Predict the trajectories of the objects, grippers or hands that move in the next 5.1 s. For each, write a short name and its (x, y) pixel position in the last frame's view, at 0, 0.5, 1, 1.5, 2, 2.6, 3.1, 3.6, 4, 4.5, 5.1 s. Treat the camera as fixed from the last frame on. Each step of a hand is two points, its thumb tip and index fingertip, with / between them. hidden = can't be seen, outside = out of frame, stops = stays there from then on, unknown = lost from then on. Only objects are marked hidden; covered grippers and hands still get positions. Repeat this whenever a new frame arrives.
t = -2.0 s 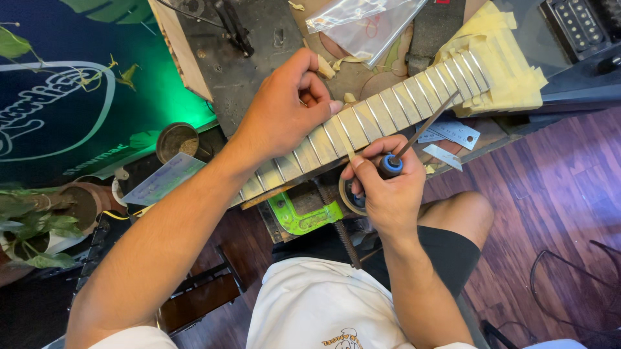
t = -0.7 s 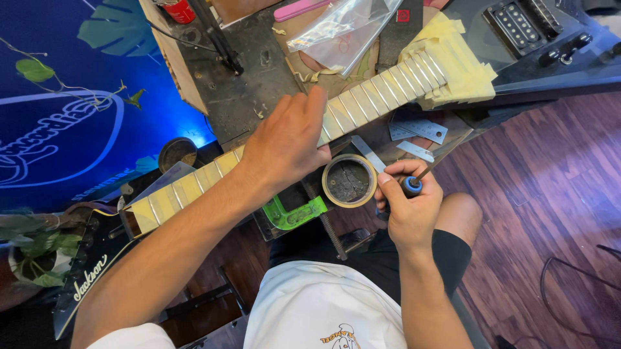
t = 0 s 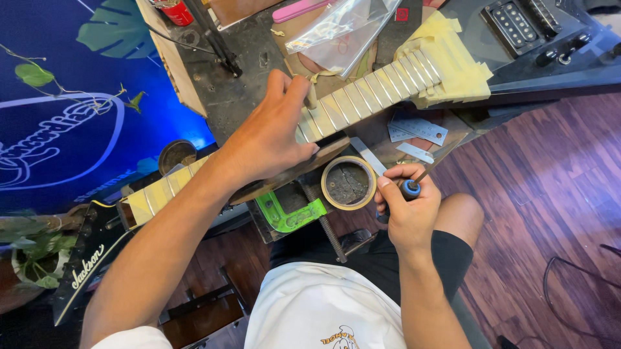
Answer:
fret file with blue and black handle: (415, 183) (411, 186) (412, 187) (409, 186) (414, 187) (415, 190) (430, 171) (341, 201) (336, 196) (330, 190) (327, 185)
black Jackson electric guitar with taped fretboard: (355, 101) (356, 109) (357, 111) (357, 110) (357, 110) (354, 112) (352, 114) stops
left hand: (311, 153)/(305, 103) (306, 163)/(303, 111) (310, 159)/(298, 131) (310, 185)/(306, 159) (309, 183)/(308, 143) (304, 155)/(289, 117) (281, 168)/(271, 133) (286, 174)/(284, 161) (288, 177)/(293, 163) (280, 173)/(294, 161) (279, 174)/(293, 160)
right hand: (383, 177)/(387, 176) (379, 178)/(385, 176) (380, 183)/(385, 181) (377, 183)/(382, 181) (380, 185)/(385, 184) (380, 191)/(384, 189) (409, 216)/(442, 167) (355, 236)/(353, 198) (351, 243)/(343, 206) (340, 227)/(339, 190) (336, 226)/(338, 191)

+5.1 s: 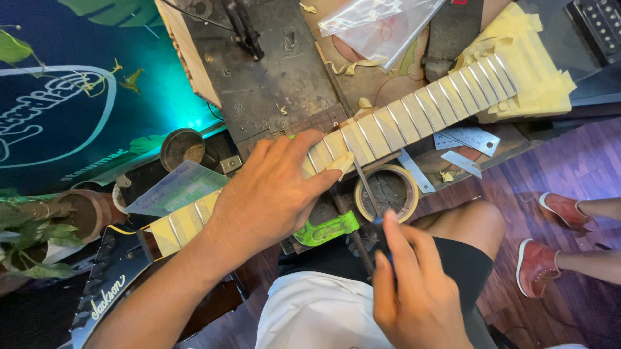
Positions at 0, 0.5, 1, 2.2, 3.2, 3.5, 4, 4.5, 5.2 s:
fret file with blue and black handle: (375, 207) (358, 176) (356, 165) (372, 205) (351, 166) (378, 219) (372, 211) (371, 204) (378, 217)
right hand: (384, 255)/(390, 216) (371, 232)/(363, 185) (365, 225)/(363, 169) (384, 264)/(389, 217) (369, 229)/(356, 173) (394, 275)/(388, 231) (393, 262)/(381, 226) (392, 257)/(376, 219) (389, 266)/(389, 235)

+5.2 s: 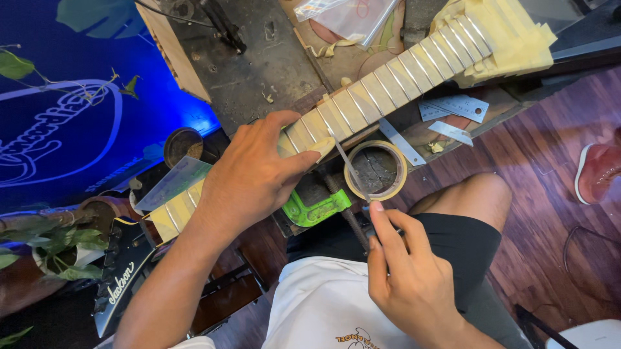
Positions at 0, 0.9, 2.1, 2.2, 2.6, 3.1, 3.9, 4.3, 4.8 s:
fret file with blue and black handle: (364, 191) (364, 192) (365, 189) (350, 170) (359, 182) (406, 167) (363, 193) (370, 203) (360, 185)
right hand: (378, 237)/(375, 206) (381, 238)/(380, 200) (381, 239)/(379, 202) (362, 217)/(362, 176) (373, 230)/(375, 189) (415, 215)/(425, 177) (384, 246)/(371, 209) (384, 249)/(385, 215) (378, 234)/(370, 194)

